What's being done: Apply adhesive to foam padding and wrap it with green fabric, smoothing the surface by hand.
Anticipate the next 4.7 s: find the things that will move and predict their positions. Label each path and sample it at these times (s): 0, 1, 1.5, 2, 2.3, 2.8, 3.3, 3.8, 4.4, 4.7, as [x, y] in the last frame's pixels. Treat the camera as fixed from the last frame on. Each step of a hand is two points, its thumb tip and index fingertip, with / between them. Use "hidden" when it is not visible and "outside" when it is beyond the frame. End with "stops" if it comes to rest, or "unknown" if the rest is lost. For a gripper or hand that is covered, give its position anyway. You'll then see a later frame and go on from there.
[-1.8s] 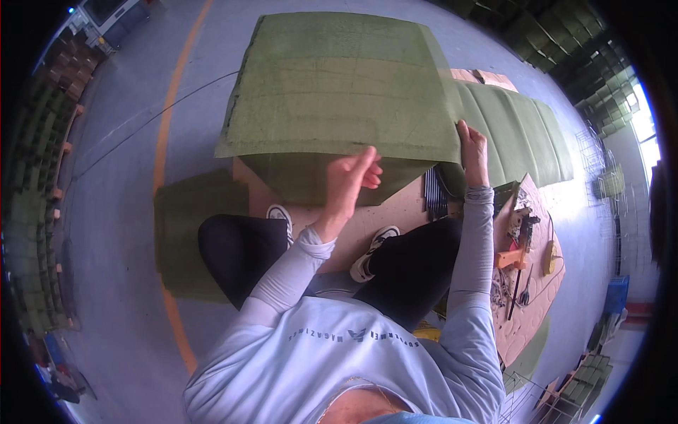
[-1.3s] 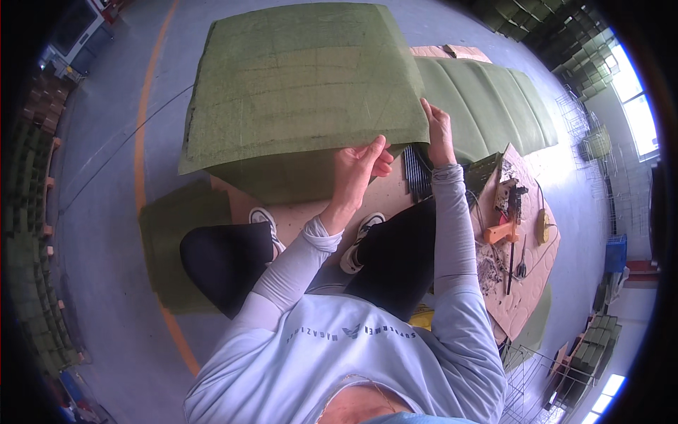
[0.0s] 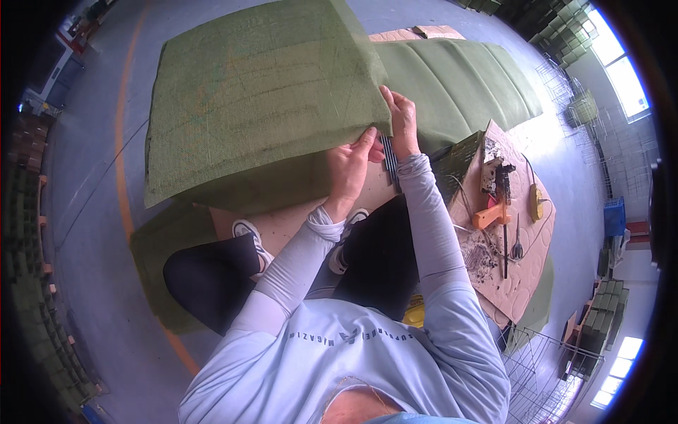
green fabric-covered wire box: [270, 106] [267, 110] [264, 113] [261, 110] [259, 111] [259, 111] [255, 114] [248, 114] stops
left hand: [373, 129]/[378, 135] [374, 131]/[378, 136] [344, 134]/[351, 142] [336, 136]/[346, 146] [325, 138]/[336, 153] [309, 146]/[321, 157] [301, 144]/[311, 159] [277, 153]/[289, 163] [247, 178]/[265, 185] [222, 185]/[239, 184]
right hand: [381, 89]/[376, 95] [387, 122]/[381, 129] [362, 130]/[357, 137] [361, 127]/[356, 133] [341, 134]/[338, 143] [337, 140]/[332, 146] [317, 140]/[314, 146] [293, 149]/[289, 152] [297, 145]/[296, 156] [296, 144]/[296, 154]

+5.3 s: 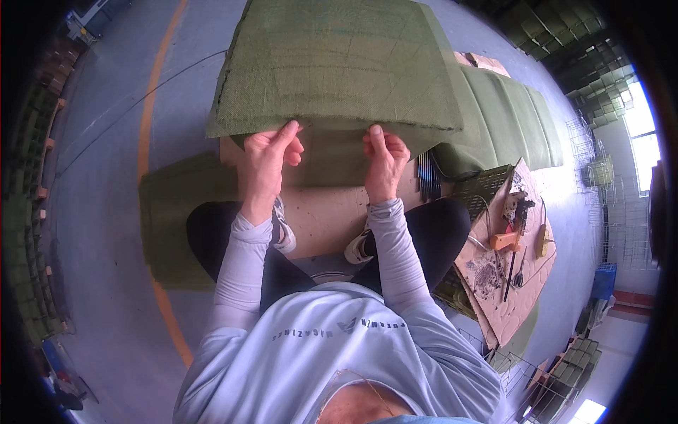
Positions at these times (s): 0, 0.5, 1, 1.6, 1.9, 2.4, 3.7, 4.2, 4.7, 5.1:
green fabric-covered wire box: [336, 85] [337, 84] [332, 81] [329, 81] [323, 79] [317, 82] [310, 82] [318, 80] [363, 88] [385, 90]
left hand: [294, 123]/[300, 128] [334, 123]/[338, 134] [305, 123]/[311, 133] [286, 121]/[296, 138] [285, 124]/[294, 136] [268, 121]/[277, 135] [231, 126]/[236, 131] [214, 122]/[226, 122] [301, 167]/[294, 162] [231, 16]/[231, 10]
right hand: [375, 128]/[370, 134] [351, 122]/[344, 133] [332, 123]/[327, 132] [319, 122]/[314, 132] [315, 127]/[309, 136] [291, 121]/[286, 132] [254, 127]/[250, 137] [270, 129]/[263, 136] [412, 134]/[405, 139] [445, 138]/[431, 141]

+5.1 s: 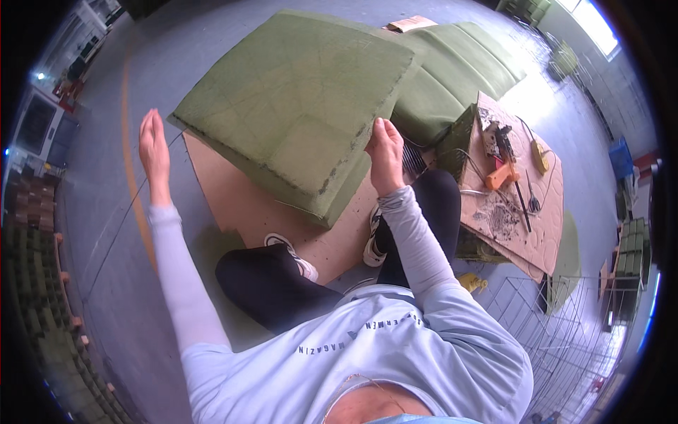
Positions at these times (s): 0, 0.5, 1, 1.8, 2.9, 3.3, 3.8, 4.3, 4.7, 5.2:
left hand: [157, 118]/[155, 111] [199, 90]/[177, 85] [326, 204]/[329, 192] [350, 216]/[345, 206] [341, 219]/[337, 207] [349, 178]/[311, 136] [349, 167]/[319, 128] [359, 161]/[323, 117] [349, 166]/[321, 122] [292, 175]/[281, 140]
right hand: [381, 118]/[370, 128] [388, 118]/[371, 128] [385, 104]/[376, 114] [423, 82]/[406, 90] [390, 91]/[391, 58] [376, 94]/[379, 56] [404, 53]/[404, 32] [366, 80]/[361, 44] [348, 125]/[330, 72] [345, 148]/[323, 93]

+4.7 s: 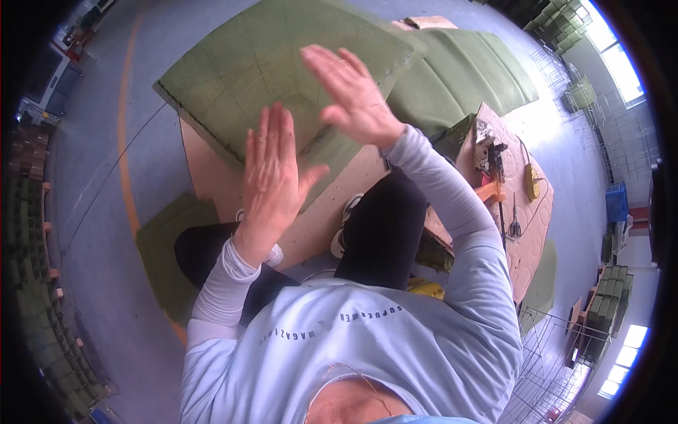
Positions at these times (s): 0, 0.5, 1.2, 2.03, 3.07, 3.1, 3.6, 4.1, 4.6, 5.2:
green fabric-covered wire box: [284, 87] [277, 92] [247, 93] [250, 100] [246, 98] [246, 99] [253, 92] [238, 100] [224, 107] [246, 92]
left hand: [315, 159]/[291, 109] [259, 158]/[252, 122] [269, 151]/[250, 106] [253, 160]/[221, 115] [230, 176]/[202, 125] [231, 179]/[203, 127] [256, 157]/[232, 113] [203, 169]/[177, 124] [126, 139]/[110, 151] [127, 90]/[142, 88]
right hand: [318, 116]/[312, 57] [315, 139]/[303, 78] [282, 145]/[260, 105] [352, 111]/[341, 66] [333, 116]/[322, 74] [333, 116]/[323, 75] [267, 148]/[252, 100] [346, 79]/[347, 87] outside [375, 37]/[386, 55]

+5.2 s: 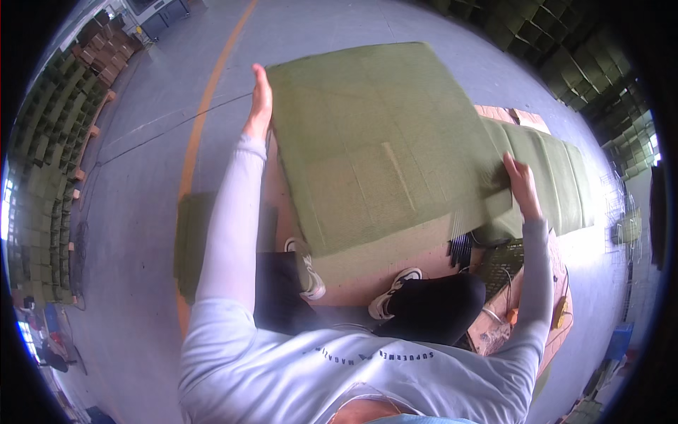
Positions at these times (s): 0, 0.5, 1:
green fabric-covered wire box: [376, 143] [405, 151] [406, 150]
left hand: [253, 69]/[265, 72] [326, 47]/[330, 60] [299, 101]/[311, 100]
right hand: [507, 151]/[505, 168] [507, 170]/[499, 169] [512, 156]/[501, 154]

